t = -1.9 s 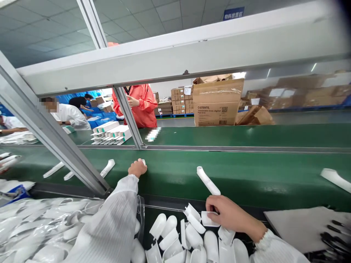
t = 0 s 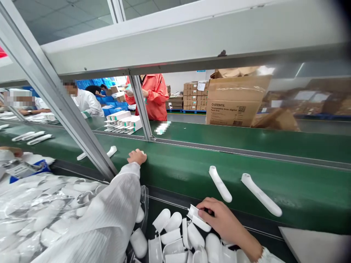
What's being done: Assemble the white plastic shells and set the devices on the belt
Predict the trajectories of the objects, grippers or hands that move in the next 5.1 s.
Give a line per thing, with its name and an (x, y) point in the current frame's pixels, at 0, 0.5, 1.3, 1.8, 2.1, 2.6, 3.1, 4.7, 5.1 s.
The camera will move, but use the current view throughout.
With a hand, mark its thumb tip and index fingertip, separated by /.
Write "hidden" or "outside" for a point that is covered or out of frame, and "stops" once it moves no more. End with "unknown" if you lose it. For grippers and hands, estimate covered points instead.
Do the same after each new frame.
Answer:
white handheld device: (143, 153) (198, 175) (213, 177) (290, 192) stops
white handheld device: (111, 152) (111, 152) (111, 152) (111, 152) (152, 164) (195, 176) (206, 175) (242, 184) (242, 184)
white handheld device: (39, 139) (39, 139) (39, 139) (39, 139) (39, 139) (39, 139) (39, 139) hidden (195, 174)
white plastic cover shell: (196, 214) (211, 192) (215, 189) hidden hidden hidden hidden hidden hidden
white plastic cover shell: hidden (209, 221) (209, 221) (208, 224) (211, 211) (210, 182) (209, 186) hidden hidden
white plastic cover shell: (231, 234) (231, 234) (231, 234) (231, 234) (231, 234) (231, 234) (231, 234) (222, 199) (213, 180)
left hand: (144, 153)/(138, 153) (189, 160)/(185, 163) (207, 163)/(204, 165) (155, 150)/(151, 147) (141, 154)/(138, 153) (198, 165)/(192, 163) (204, 165)/(199, 164) unknown
right hand: (199, 211)/(195, 214) (215, 189)/(208, 185) (217, 193)/(209, 185) (207, 222)/(203, 219) (208, 205)/(206, 208) (215, 191)/(209, 182) (215, 194)/(209, 183) (221, 194)/(217, 195) (213, 185)/(210, 174)

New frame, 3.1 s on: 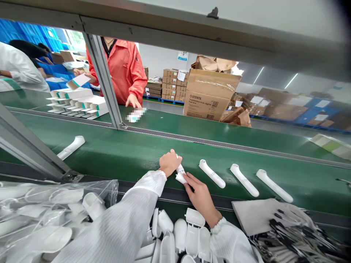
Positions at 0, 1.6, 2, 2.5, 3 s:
white handheld device: (180, 169) (211, 175) stops
white handheld device: (71, 148) hidden (169, 167) (178, 170) (187, 169)
white plastic cover shell: (195, 217) (192, 188) (186, 171) (180, 177) (188, 175)
right hand: (186, 184)/(181, 175) (192, 185)/(188, 185) (185, 176)/(183, 166) (182, 182)/(175, 172) (190, 180)/(185, 172)

